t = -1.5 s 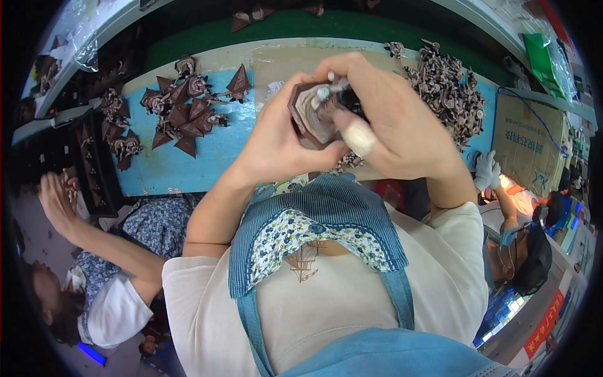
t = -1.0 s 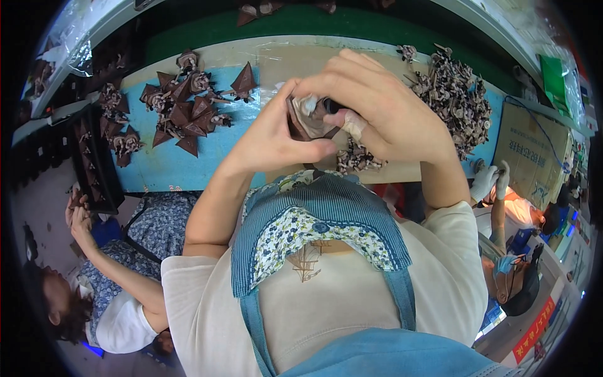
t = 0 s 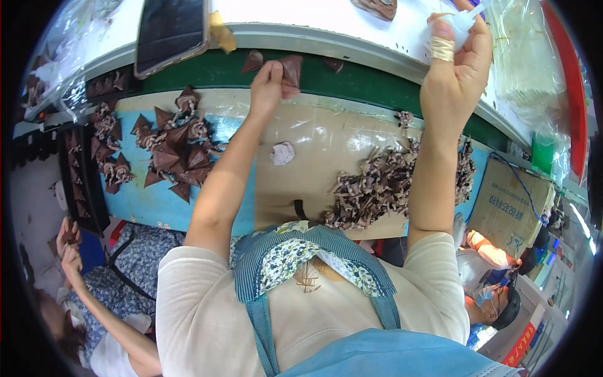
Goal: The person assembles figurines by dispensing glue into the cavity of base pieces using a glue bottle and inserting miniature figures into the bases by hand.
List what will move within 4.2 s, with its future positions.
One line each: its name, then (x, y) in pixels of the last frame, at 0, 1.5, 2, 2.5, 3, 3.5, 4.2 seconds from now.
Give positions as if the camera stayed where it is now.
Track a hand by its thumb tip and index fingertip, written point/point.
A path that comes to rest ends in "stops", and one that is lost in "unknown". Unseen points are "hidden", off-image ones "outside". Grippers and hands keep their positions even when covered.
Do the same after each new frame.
brown faceted cone base: (290, 74) (306, 238) (264, 184) (249, 200) (292, 244) (288, 214) (316, 231)
small plastic glue bottle: (454, 28) (376, 265) hidden hidden hidden hidden hidden
miniature figure: hidden hidden hidden hidden (335, 168) (340, 214) (379, 246)
left hand: (278, 65)/(285, 68) (335, 273)/(322, 209) (288, 218)/(257, 154) (291, 210)/(218, 187) (332, 231)/(261, 254) (318, 251)/(299, 182) (344, 260)/(324, 204)
right hand: (434, 22)/(455, 4) (376, 268)/(382, 261) (439, 40)/(451, 20) (351, 146)/(360, 132) (327, 178)/(334, 165) (328, 234)/(331, 187) (367, 256)/(379, 236)

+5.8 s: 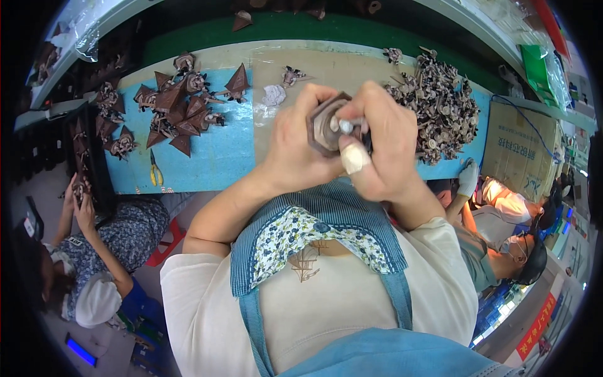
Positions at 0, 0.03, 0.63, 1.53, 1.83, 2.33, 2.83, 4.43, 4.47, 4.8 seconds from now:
brown faceted cone base: (330, 125) (330, 122) (268, 87) hidden hidden hidden hidden hidden hidden hidden
brown faceted cone base: hidden hidden hidden (265, 30) (283, 78) (304, 118) (291, 116) (245, 82) (247, 81) (305, 93)
small plastic glue bottle: hidden hidden hidden outside (381, 27) (380, 120) (384, 103) hidden hidden hidden
miniature figure: (350, 127) (350, 121) (274, 68) hidden hidden hidden hidden hidden hidden hidden
miniature figure: (292, 76) (292, 76) (292, 76) (292, 76) (292, 76) (292, 76) (292, 76) (329, 62) (334, 60) (364, 86)
left hand: (358, 147)/(337, 102) (356, 146)/(336, 100) (262, 103)/(274, 86) (263, 28)/(261, 22) (309, 108)/(292, 58) (335, 158)/(316, 90) (323, 153)/(304, 90) (297, 93)/(215, 69) (295, 98)/(217, 68) (339, 117)/(303, 67)
right hand: (352, 140)/(356, 118) (352, 139)/(356, 116) (346, 82)/(318, 62) outside (374, 41)/(380, 7) (384, 135)/(381, 105) (378, 117)/(387, 81) (324, 66)/(323, 52) (334, 58)/(332, 45) (377, 88)/(363, 60)

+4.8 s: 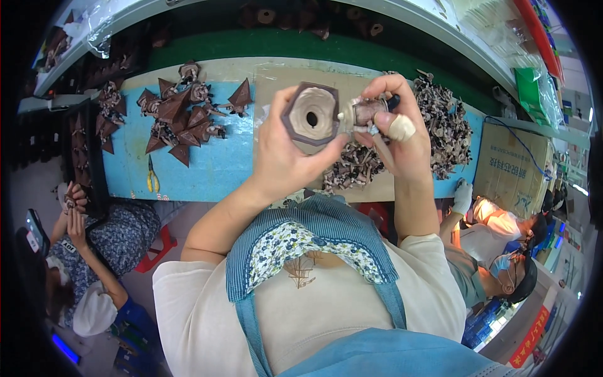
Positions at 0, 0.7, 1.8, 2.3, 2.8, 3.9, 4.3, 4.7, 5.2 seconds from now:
brown faceted cone base: (312, 116) (331, 139) (339, 139) (334, 122) (335, 122) (327, 161) (223, 105) hidden hidden
miniature figure: (367, 112) (351, 150) (357, 140) (351, 122) (351, 121) hidden hidden hidden hidden
left hand: (342, 141)/(311, 91) (352, 152)/(329, 110) (360, 156)/(346, 115) (347, 134)/(334, 101) (350, 141)/(339, 101) (309, 174)/(338, 164) (224, 112)/(234, 109) (268, 28)/(261, 20) (265, 38)/(257, 42)
right hand: (379, 115)/(368, 88) (344, 154)/(342, 130) (356, 142)/(359, 129) (347, 97)/(361, 100) (352, 101)/(358, 106) (326, 152)/(335, 139) (323, 92)/(333, 68) outside outside

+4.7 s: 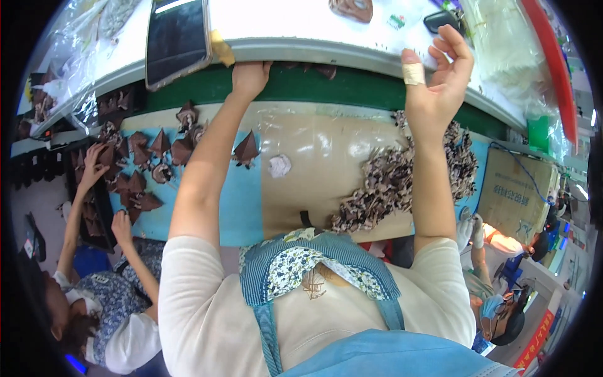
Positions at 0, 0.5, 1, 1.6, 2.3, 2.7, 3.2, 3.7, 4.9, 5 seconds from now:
brown faceted cone base: hidden (276, 83) (309, 223) (316, 250) (281, 216) (255, 212) (266, 217) (257, 217) (294, 245) (300, 251)
small plastic glue bottle: hidden (420, 27) (391, 234) (374, 276) (431, 137) hidden hidden hidden hidden hidden
bunch of miniature figures: (359, 210) (359, 210) (359, 210) (359, 210) (359, 210) (359, 210) (353, 211) (346, 182) stops
left hand: (269, 61)/(261, 51) (266, 84)/(258, 87) (335, 250)/(318, 203) (341, 277)/(327, 230) (305, 241)/(278, 194) (277, 222)/(235, 202) (296, 223)/(241, 207) (285, 223)/(233, 205) (331, 236)/(270, 251) (339, 233)/(274, 262)
right hand: (403, 51)/(446, 31) (412, 31)/(421, 13) (381, 246)/(394, 217) (369, 280)/(375, 273) (411, 151)/(425, 117) (417, 33)/(450, 17) (345, 235)/(342, 232) (361, 213)/(375, 197) (302, 193)/(308, 181) (307, 194)/(314, 182)

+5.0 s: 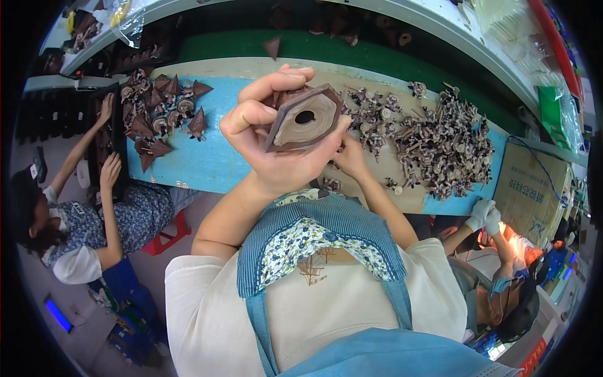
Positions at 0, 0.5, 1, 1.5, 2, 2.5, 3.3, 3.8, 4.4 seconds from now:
brown faceted cone base: (304, 119) (296, 114) (321, 143) (322, 139) (330, 165) (339, 174) (351, 154) (339, 160) (211, 111)
miniature figure: hidden (389, 126) (375, 144) (387, 142) (361, 174) (368, 183) (365, 153) hidden hidden
left hand: (347, 123)/(276, 103) (351, 129)/(261, 108) (356, 168)/(338, 121) (350, 179)/(334, 115) (361, 189)/(357, 132) (371, 198)/(368, 146) (363, 175)/(357, 129) (347, 197)/(364, 159) (285, 74)/(268, 67)
right hand: (321, 150)/(330, 139) (383, 131)/(386, 116) (368, 155)/(363, 135) (380, 151)/(388, 128) (371, 182)/(368, 162) (363, 188)/(371, 173) (375, 143)/(354, 106) (346, 156)/(306, 137) (398, 44)/(407, 34)

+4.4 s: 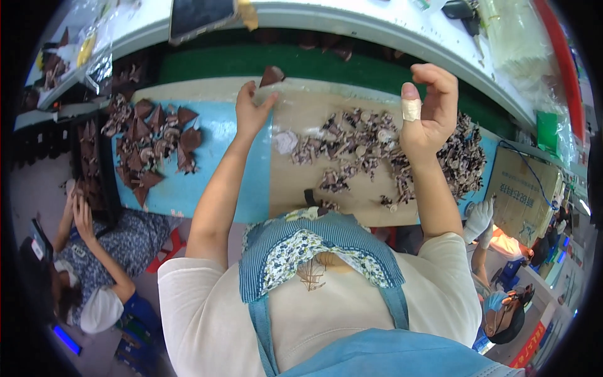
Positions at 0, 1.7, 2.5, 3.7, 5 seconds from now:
brown faceted cone base: (272, 75) (323, 222) (249, 163) (301, 175) (351, 234)
miniature figure: hidden hidden hidden (374, 151) (383, 223)
left hand: (274, 94)/(254, 85) (355, 231)/(332, 168) (272, 173)/(229, 119) (329, 195)/(290, 128) (368, 238)/(363, 177)
right hand: (407, 84)/(419, 74) (391, 228)/(394, 216) outside (381, 159)/(370, 133) (377, 225)/(382, 216)

